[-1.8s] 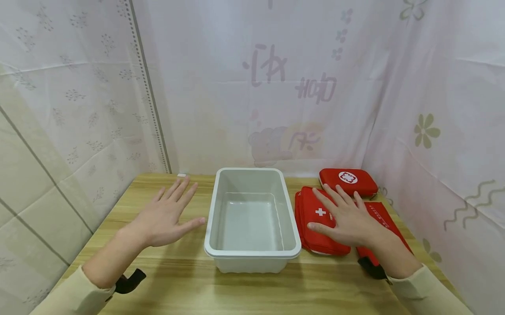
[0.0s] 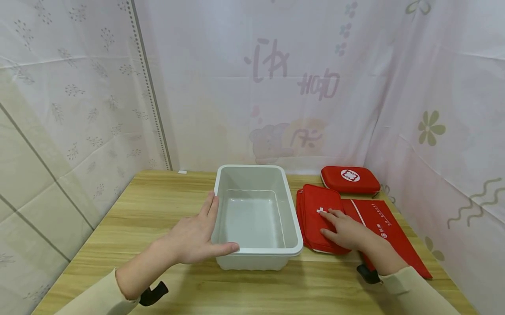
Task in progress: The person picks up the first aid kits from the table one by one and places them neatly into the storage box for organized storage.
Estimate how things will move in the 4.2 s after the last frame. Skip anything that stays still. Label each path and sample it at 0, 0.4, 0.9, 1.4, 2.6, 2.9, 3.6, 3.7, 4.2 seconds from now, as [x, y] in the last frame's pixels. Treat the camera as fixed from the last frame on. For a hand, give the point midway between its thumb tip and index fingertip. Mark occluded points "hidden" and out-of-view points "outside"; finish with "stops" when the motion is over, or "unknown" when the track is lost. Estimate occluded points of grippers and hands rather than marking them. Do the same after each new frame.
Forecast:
red first aid bag with white cross: [323, 218] [322, 220] [322, 224] [320, 228] [321, 234] stops
right hand: [330, 226] [330, 230] [329, 234] [327, 240] [333, 215] [334, 207] [336, 206] [336, 206] [333, 202]

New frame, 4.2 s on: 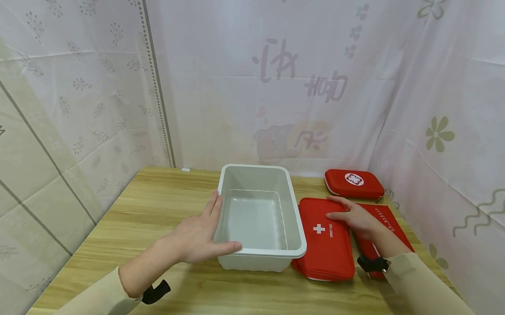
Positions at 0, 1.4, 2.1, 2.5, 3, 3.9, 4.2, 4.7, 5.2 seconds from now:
red first aid bag with white cross: [324, 236] [333, 234] [346, 230] [352, 222] [358, 210] [347, 189] [330, 186] [303, 183] [282, 178]
right hand: [337, 205] [349, 205] [364, 198] [372, 190] [379, 182] [370, 159] [352, 154] [324, 150] [303, 143]

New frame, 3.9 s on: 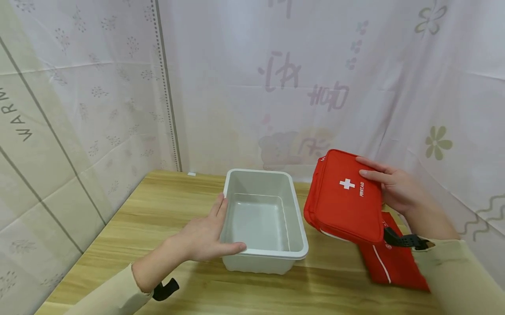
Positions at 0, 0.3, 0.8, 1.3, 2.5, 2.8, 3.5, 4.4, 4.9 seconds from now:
red first aid bag with white cross: [346, 193] [330, 190] [304, 186] [284, 181] [257, 201] [255, 205] [249, 216] [252, 220] [255, 224]
right hand: [369, 165] [352, 160] [325, 156] [305, 149] [270, 167] [267, 172] [264, 186] [270, 187] [279, 179]

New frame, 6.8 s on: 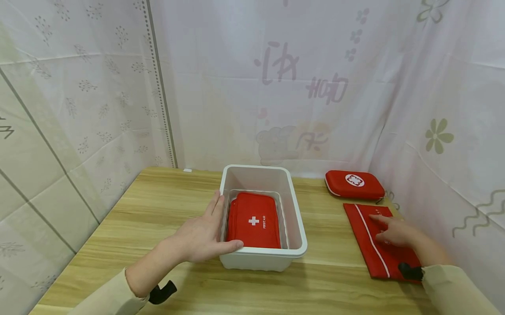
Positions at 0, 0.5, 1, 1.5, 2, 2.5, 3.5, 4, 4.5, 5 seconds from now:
flat red pouch with white stripe: [384, 240] [379, 240] [360, 240] [343, 234] [341, 232] [337, 230] [333, 237] [328, 235] stops
right hand: [382, 226] [377, 229] [366, 228] [363, 227] [359, 230] [353, 229] [340, 235] [336, 237] [335, 234] [340, 216]

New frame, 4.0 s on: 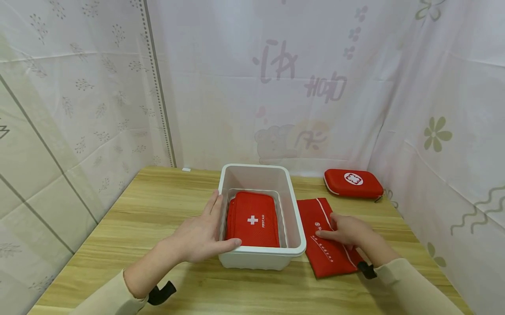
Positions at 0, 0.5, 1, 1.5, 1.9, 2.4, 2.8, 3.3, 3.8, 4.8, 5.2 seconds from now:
flat red pouch with white stripe: [327, 234] [324, 234] [325, 235] [322, 236] [323, 238] [324, 233] [330, 229] [336, 226] [344, 216] [341, 195] [329, 193]
right hand: [335, 236] [334, 233] [339, 214] [335, 214] [334, 219] [340, 213] [346, 209] [353, 205] [365, 195] [364, 174] [349, 171]

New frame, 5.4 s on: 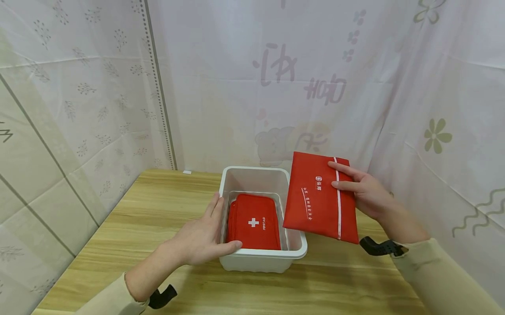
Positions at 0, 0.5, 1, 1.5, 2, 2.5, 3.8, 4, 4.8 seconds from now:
flat red pouch with white stripe: [322, 194] [298, 195] [283, 201] [269, 202] [257, 206] [252, 210] [256, 220] stops
right hand: [341, 171] [315, 172] [297, 175] [281, 175] [266, 180] [261, 187] [337, 177] [350, 179] [357, 187]

